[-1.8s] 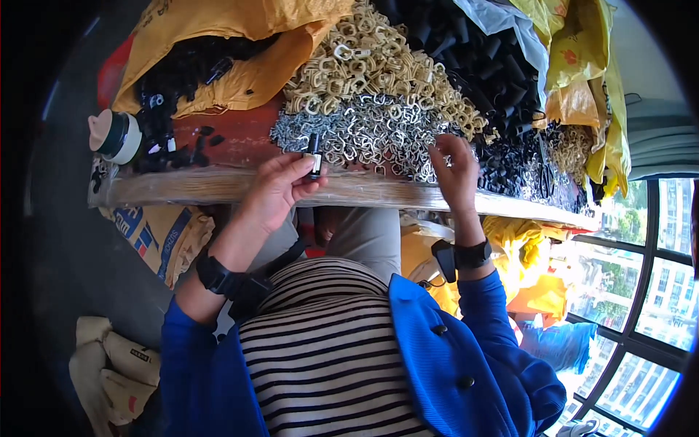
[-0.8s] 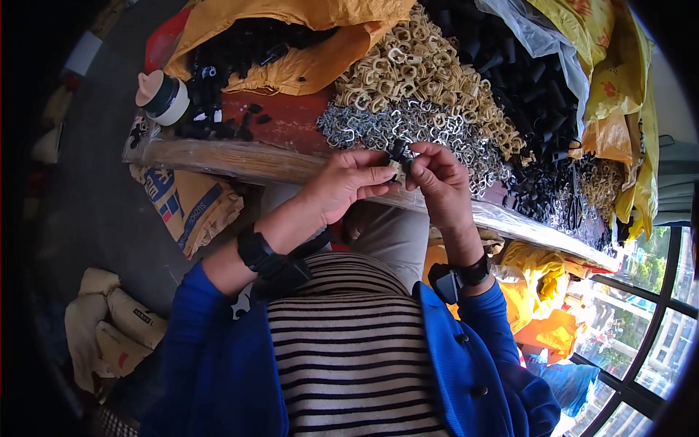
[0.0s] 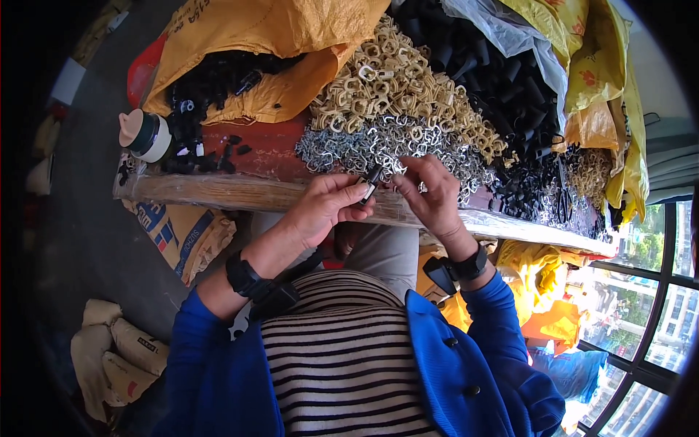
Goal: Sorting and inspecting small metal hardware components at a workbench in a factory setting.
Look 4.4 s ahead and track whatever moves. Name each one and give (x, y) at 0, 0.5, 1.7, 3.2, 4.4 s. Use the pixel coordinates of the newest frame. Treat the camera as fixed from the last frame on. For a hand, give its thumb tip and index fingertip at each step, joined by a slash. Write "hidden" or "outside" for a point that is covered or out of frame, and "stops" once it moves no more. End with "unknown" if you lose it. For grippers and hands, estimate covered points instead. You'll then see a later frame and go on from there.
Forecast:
black plastic core with beige clip: (370, 185) (349, 183) (349, 158) (344, 163) hidden
black cylindrical sleeve: hidden hidden (387, 148) (367, 191) (391, 196)
left hand: (361, 186)/(371, 188) (345, 179)/(351, 174) (329, 160)/(339, 151) (348, 165)/(353, 152) (374, 197)/(377, 163)
right hand: (396, 176)/(404, 161) (429, 57)/(450, 53) (406, 114)/(381, 118) (375, 173)/(349, 141) (439, 169)/(379, 161)

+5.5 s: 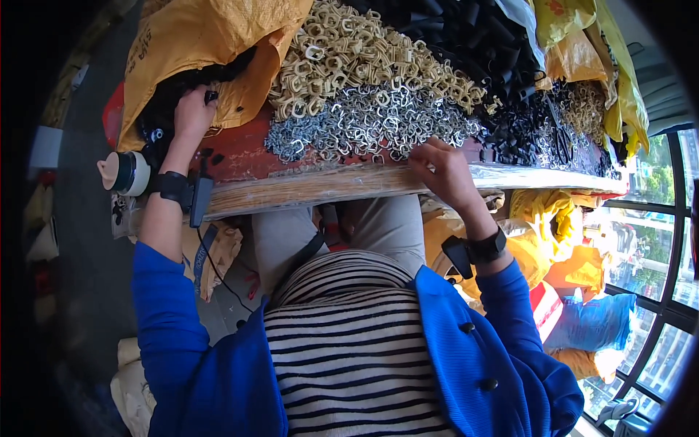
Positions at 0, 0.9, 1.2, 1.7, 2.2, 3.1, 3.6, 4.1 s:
black plastic core: (210, 97) (258, 141) (286, 137) (299, 150) (305, 153) (314, 157) (313, 157) (320, 154)
left hand: (212, 100)/(204, 87) (254, 137)/(264, 124) (283, 140)/(296, 125) (308, 153)/(308, 145) (318, 158)/(318, 153) (333, 161)/(328, 159) (333, 161)/(328, 159) (344, 158)/(344, 154)
right hand: (417, 162)/(417, 157) (380, 128)/(383, 121) (383, 129)/(385, 121) (420, 123)/(424, 123) (388, 126)/(392, 123) (407, 128)/(410, 124) (387, 150)/(388, 144) (350, 152)/(346, 147)

